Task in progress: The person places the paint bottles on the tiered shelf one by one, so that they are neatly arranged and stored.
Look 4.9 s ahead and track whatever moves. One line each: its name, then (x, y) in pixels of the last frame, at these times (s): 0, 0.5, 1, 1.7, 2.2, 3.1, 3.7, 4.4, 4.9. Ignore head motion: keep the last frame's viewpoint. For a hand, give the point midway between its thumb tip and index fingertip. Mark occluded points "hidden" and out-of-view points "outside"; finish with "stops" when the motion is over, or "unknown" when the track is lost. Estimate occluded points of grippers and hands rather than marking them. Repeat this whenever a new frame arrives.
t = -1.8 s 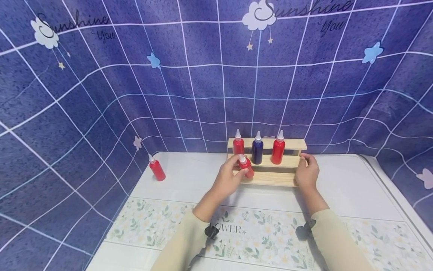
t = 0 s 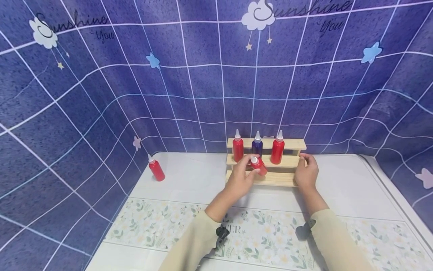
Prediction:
red paint bottle with white nozzle: (258, 166) (262, 165) (265, 165) (270, 164) (273, 164) (282, 162) (292, 160) (295, 156) (295, 151)
left hand: (255, 163) (258, 163) (262, 163) (266, 162) (271, 162) (281, 161) (289, 157) (291, 151) (289, 149)

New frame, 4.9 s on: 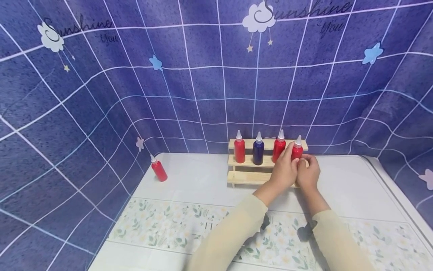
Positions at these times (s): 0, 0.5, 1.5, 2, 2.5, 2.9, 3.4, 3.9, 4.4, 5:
left hand: (291, 150) (292, 149) (289, 149) (289, 150) (290, 153) (289, 154) (289, 162) (282, 176) (253, 175) (235, 173)

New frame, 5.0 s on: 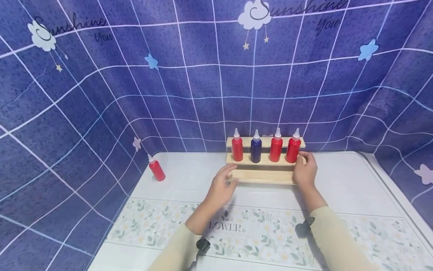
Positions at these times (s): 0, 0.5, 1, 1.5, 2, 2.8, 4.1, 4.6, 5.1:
left hand: (233, 171) (225, 168) (223, 170) (216, 169) (207, 167) (196, 164) (173, 162) (162, 163) (154, 164)

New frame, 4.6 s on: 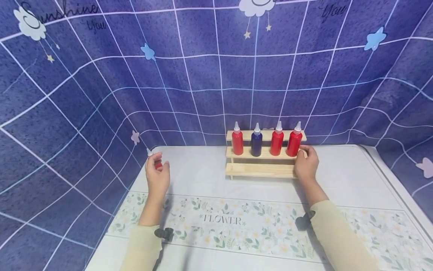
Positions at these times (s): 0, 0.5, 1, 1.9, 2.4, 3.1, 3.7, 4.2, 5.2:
red paint bottle with white nozzle: (157, 163) (157, 163) (157, 163) (158, 164) (157, 163) (160, 168) (166, 166) (172, 165) (189, 163)
left hand: (160, 158) (153, 159) (147, 159) (150, 154) (151, 157) (150, 158) (156, 155) (164, 153) (184, 152)

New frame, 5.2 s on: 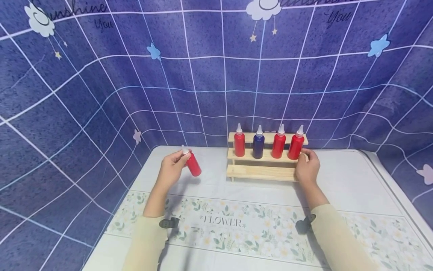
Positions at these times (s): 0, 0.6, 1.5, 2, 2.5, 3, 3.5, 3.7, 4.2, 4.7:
red paint bottle with white nozzle: (192, 163) (206, 162) (227, 163) (233, 163) (236, 162) (238, 162) stops
left hand: (186, 152) (200, 154) (221, 154) (228, 154) (232, 154) stops

